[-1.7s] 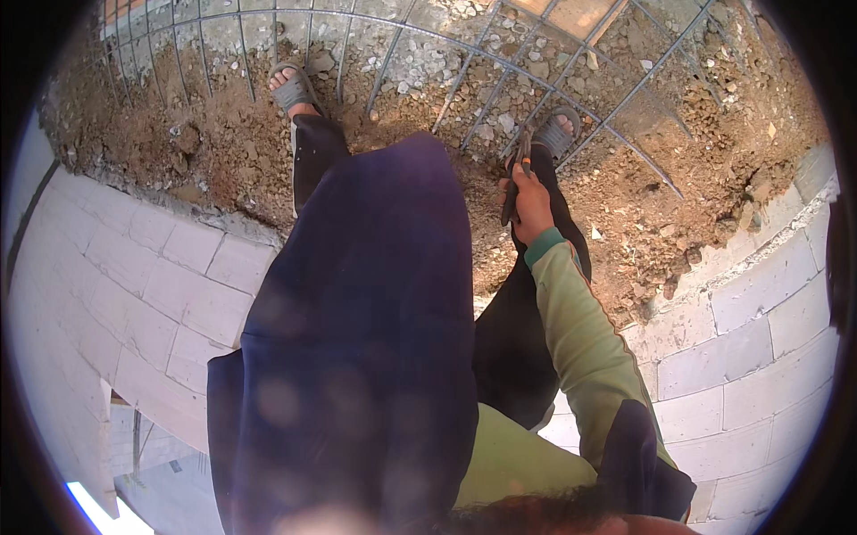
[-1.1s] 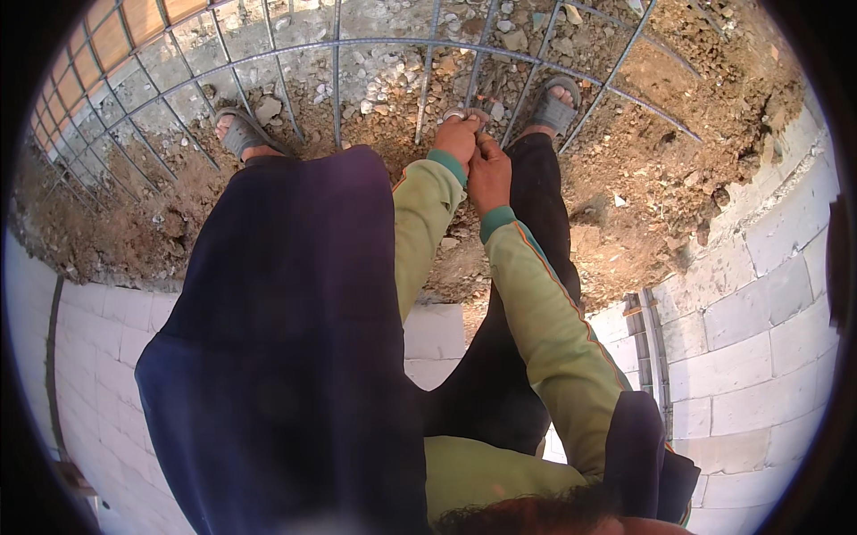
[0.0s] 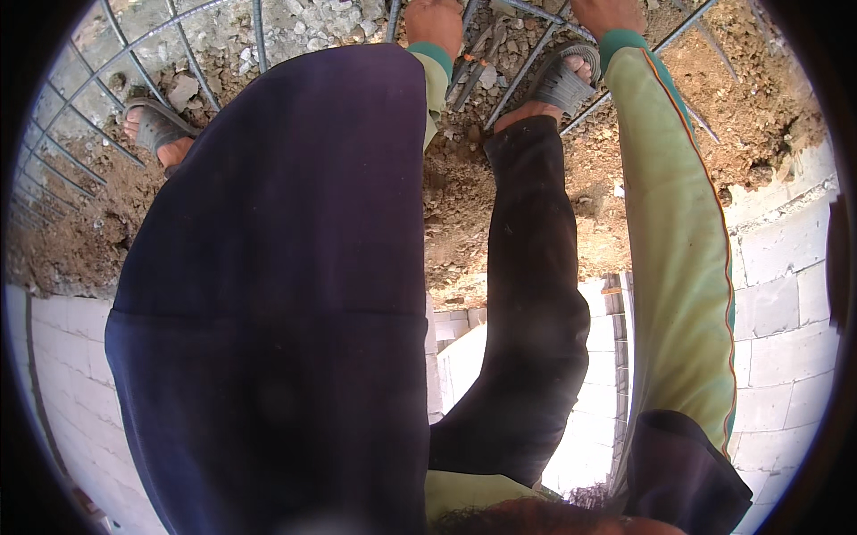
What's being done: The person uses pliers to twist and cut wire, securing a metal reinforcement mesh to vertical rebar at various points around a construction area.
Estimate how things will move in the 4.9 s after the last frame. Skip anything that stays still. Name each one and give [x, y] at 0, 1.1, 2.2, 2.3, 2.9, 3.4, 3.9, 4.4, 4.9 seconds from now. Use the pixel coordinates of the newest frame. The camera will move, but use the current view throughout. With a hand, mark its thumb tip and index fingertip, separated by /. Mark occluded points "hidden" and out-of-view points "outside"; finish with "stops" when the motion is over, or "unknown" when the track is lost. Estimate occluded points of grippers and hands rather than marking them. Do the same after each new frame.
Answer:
left hand: outside/[428, 2] [463, 2]/[454, 10] outside outside outside outside outside outside outside
right hand: outside [500, 21]/[500, 15] [505, 25]/[496, 24] [505, 25]/[497, 24] [493, 29]/[497, 28] [489, 25]/[493, 24] [473, 16]/[478, 18] [487, 1]/[467, 6] [455, 79]/[488, 69]

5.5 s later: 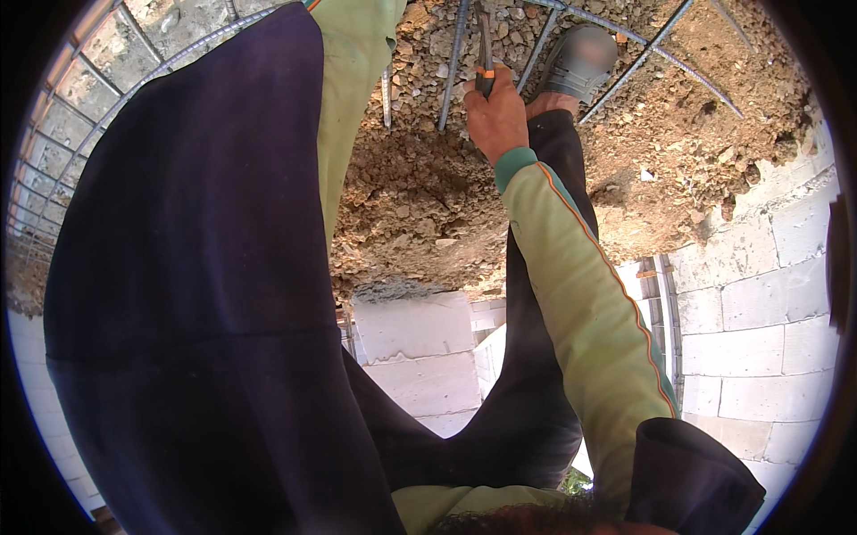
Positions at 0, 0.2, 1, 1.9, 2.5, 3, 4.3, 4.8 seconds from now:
pliers with black and orange handles: [486, 72] [486, 71] [475, 65] [448, 59] [453, 61] [487, 66] [559, 38] [539, 53]
left hand: outside outside outside outside outside outside [349, 287]/[333, 238] [323, 291]/[299, 221]
right hand: [470, 91]/[484, 75] [472, 88]/[491, 62] [448, 68]/[452, 64] [454, 62]/[444, 34] [442, 67]/[456, 45] [453, 68]/[447, 67] [553, 49]/[566, 44] [527, 67]/[554, 52]

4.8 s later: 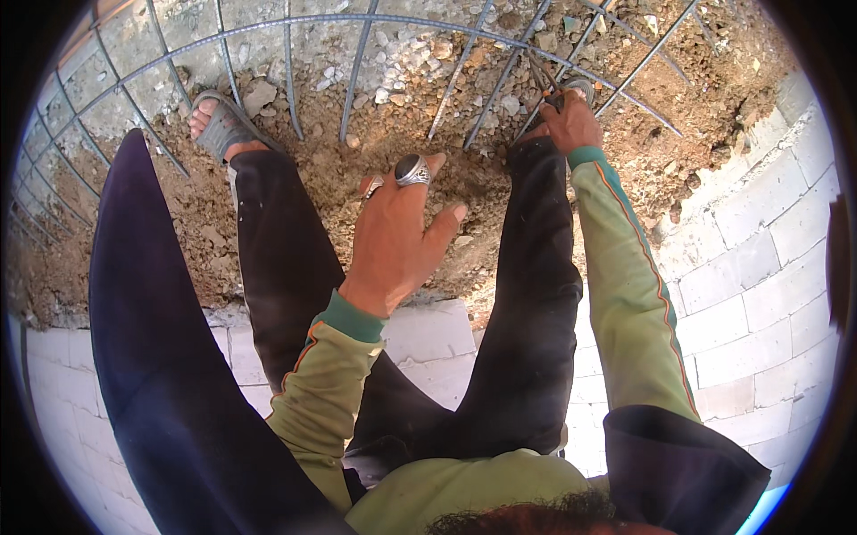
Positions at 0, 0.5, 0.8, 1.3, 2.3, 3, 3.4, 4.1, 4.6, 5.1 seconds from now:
pliers with black and orange handles: [553, 94] [580, 83] [512, 99] [534, 104] [568, 96] [520, 100] [523, 98] [531, 108] [524, 102] [521, 99]
left hand: [460, 210]/[441, 161] [459, 204]/[437, 161] [455, 193]/[432, 157] [435, 144]/[434, 130] [500, 45]/[505, 49] [495, 47]/[483, 48] [494, 62]/[484, 64] stops
right hand: [547, 102]/[561, 94] [579, 81]/[570, 87] [507, 110]/[500, 100] [532, 128]/[525, 113] [579, 114]/[575, 94] [525, 121]/[527, 97] [524, 118]/[525, 94] [532, 123]/[524, 107] [524, 119]/[513, 103] [521, 113]/[507, 99]

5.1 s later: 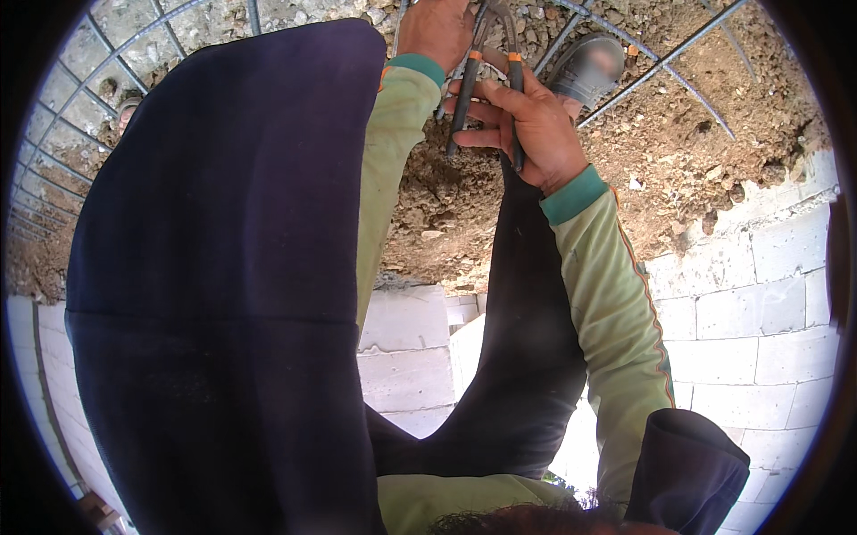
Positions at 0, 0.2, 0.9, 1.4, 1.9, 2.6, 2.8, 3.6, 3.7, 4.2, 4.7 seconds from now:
pliers with black and orange handles: [494, 60] [499, 60] [574, 55] [445, 39] [459, 49] [619, 59] [582, 46] [620, 30] [613, 36] [539, 51] [614, 36]
left hand: [466, 10]/[459, 10] [467, 9]/[458, 10] outside [539, 32]/[525, 30] [455, 292]/[463, 219] [352, 281]/[336, 251] [338, 302]/[327, 245] [316, 320]/[299, 263] [327, 313]/[311, 259] [340, 276]/[327, 234] [347, 267]/[333, 197]
right hand: [489, 82]/[475, 59] [491, 80]/[480, 61] [581, 82]/[560, 71] [427, 78]/[404, 59] [443, 74]/[443, 39] [606, 83]/[626, 65] [565, 73]/[590, 68] [632, 42]/[632, 33] [613, 56]/[618, 35] [514, 80]/[540, 61] [617, 46]/[623, 20]

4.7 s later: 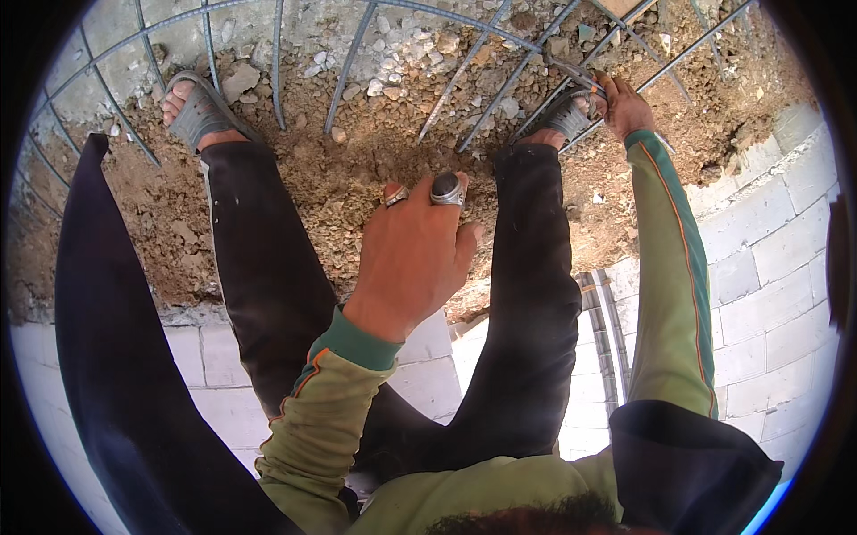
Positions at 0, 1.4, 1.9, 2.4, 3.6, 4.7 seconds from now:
pliers with black and orange handles: [591, 87] [527, 98] [583, 92] [515, 86] [544, 108] [529, 110]
left hand: [468, 231]/[459, 180] [475, 218]/[463, 172] [469, 219]/[456, 170] [470, 219]/[457, 174] [469, 214]/[435, 220] [466, 215]/[431, 225]
right hand: [592, 94]/[597, 75] [531, 102]/[501, 110] [587, 109]/[594, 79] [507, 97]/[493, 98] [535, 115]/[535, 116] [522, 112]/[515, 111]

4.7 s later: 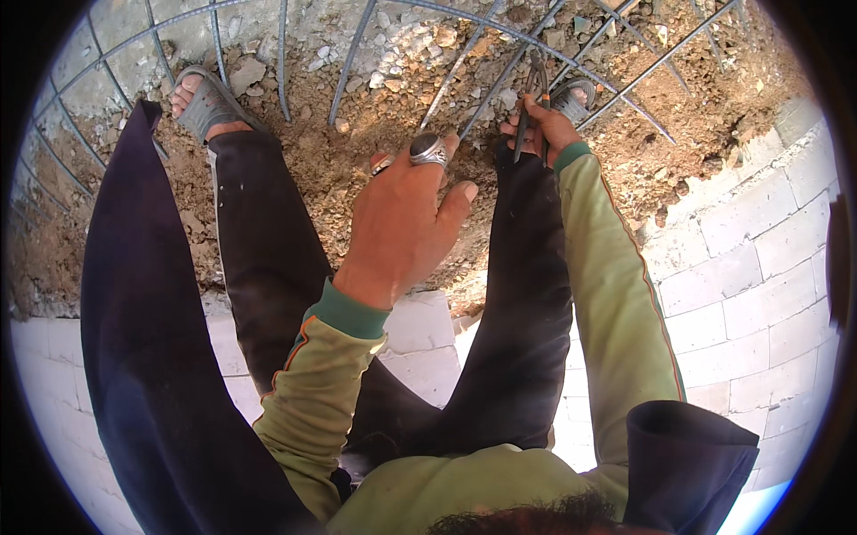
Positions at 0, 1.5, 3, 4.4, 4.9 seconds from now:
pliers with black and orange handles: [533, 102] [570, 82] [539, 99] [580, 76] [529, 95]
left hand: [465, 194]/[431, 203] [462, 193]/[445, 158] [460, 190]/[443, 167] [462, 188]/[449, 147] [457, 186]/[445, 147]
right hand: [526, 104]/[519, 103] [547, 73]/[555, 72] [527, 105]/[535, 101] [557, 73]/[569, 74] [507, 94]/[510, 93]

